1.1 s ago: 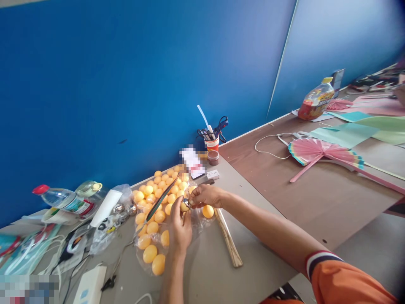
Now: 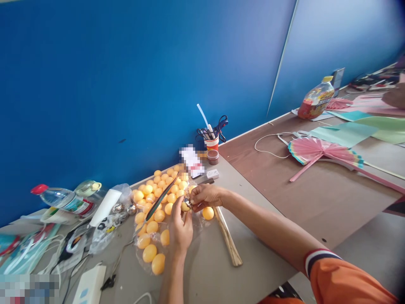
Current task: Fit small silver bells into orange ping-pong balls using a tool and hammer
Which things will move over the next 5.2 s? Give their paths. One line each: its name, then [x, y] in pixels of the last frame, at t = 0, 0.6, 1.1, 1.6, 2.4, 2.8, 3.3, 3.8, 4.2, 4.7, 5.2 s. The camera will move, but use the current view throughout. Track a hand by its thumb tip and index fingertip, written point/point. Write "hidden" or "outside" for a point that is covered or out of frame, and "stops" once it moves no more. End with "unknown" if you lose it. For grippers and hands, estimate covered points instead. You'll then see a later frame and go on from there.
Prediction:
right hand: [187, 205]/[191, 201] [188, 207]/[191, 203] [186, 204]/[187, 201] [186, 203]/[183, 202] [189, 201]/[183, 203] [187, 202]/[187, 204] [183, 203]/[188, 203] [181, 204]/[191, 205] [182, 199]/[190, 200] stops

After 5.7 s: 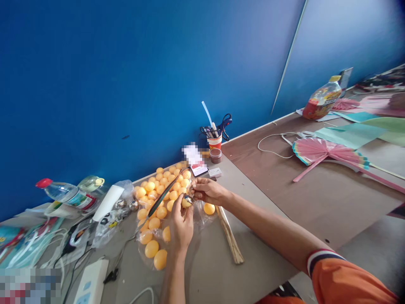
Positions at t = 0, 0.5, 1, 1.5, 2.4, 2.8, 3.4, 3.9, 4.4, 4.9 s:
right hand: [190, 185]/[194, 187] [188, 195]/[189, 195] [187, 201]/[189, 200] [187, 200]/[188, 199] [188, 200]/[187, 195] [188, 201]/[188, 200] [187, 200]/[191, 199] [190, 201]/[192, 199] stops

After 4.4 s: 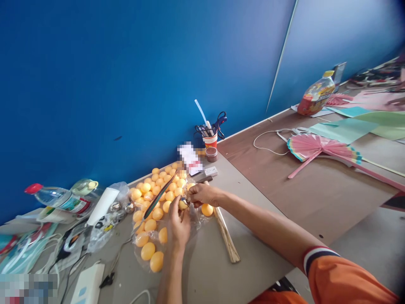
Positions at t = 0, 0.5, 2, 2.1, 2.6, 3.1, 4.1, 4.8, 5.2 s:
small yellowish ball with silver bell shell: [184, 203] [184, 203] [169, 205] [168, 208] [169, 214] [165, 209] [165, 208] [159, 207] [157, 206]
left hand: [186, 206]/[183, 197] [187, 205]/[183, 197] [160, 203]/[169, 195] [157, 203]/[169, 195] [164, 205]/[167, 204] [151, 204]/[163, 200] [161, 202]/[163, 199] [152, 205]/[154, 198] [150, 203]/[158, 200]
right hand: [190, 203]/[189, 201] [188, 203]/[188, 200] [185, 187]/[192, 194] [185, 186]/[192, 194] [184, 188]/[193, 196] [184, 189]/[193, 196] [186, 205]/[189, 204] [199, 184]/[200, 182] [204, 185]/[202, 180]

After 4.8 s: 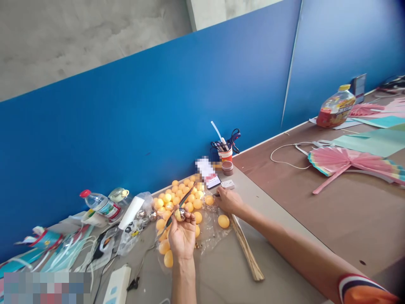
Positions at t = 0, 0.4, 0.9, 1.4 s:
right hand: [217, 196]/[218, 194] [222, 197]/[219, 192] [212, 195]/[213, 190] [197, 202]/[199, 204]

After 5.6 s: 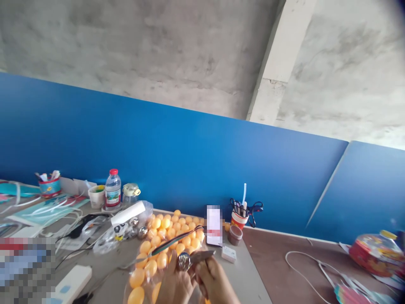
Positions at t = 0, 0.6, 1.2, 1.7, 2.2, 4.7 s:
small yellowish ball with silver bell shell: [184, 261] [184, 277] [185, 278] [185, 276] [187, 281] [198, 271]
hammer with wooden handle: [208, 291] [213, 302] outside outside outside [220, 302]
left hand: [179, 245]/[186, 238] [180, 252]/[186, 249] [180, 253]/[186, 253] [180, 251]/[187, 253] [181, 253]/[189, 254] [198, 257]/[198, 275]
right hand: [192, 256]/[194, 264] [192, 259]/[196, 267] [199, 256]/[206, 270] [204, 251]/[212, 270] [205, 253]/[213, 269] [215, 280]/[205, 276]

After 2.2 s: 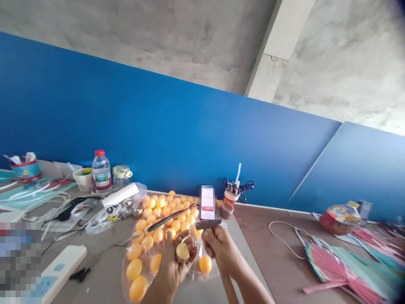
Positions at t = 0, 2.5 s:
small yellowish ball with silver bell shell: [183, 253] [193, 243]
hammer with wooden handle: [223, 272] [214, 266]
left hand: [177, 229]/[185, 230] [194, 232]/[194, 247]
right hand: [200, 228]/[208, 241] [209, 250]/[199, 247]

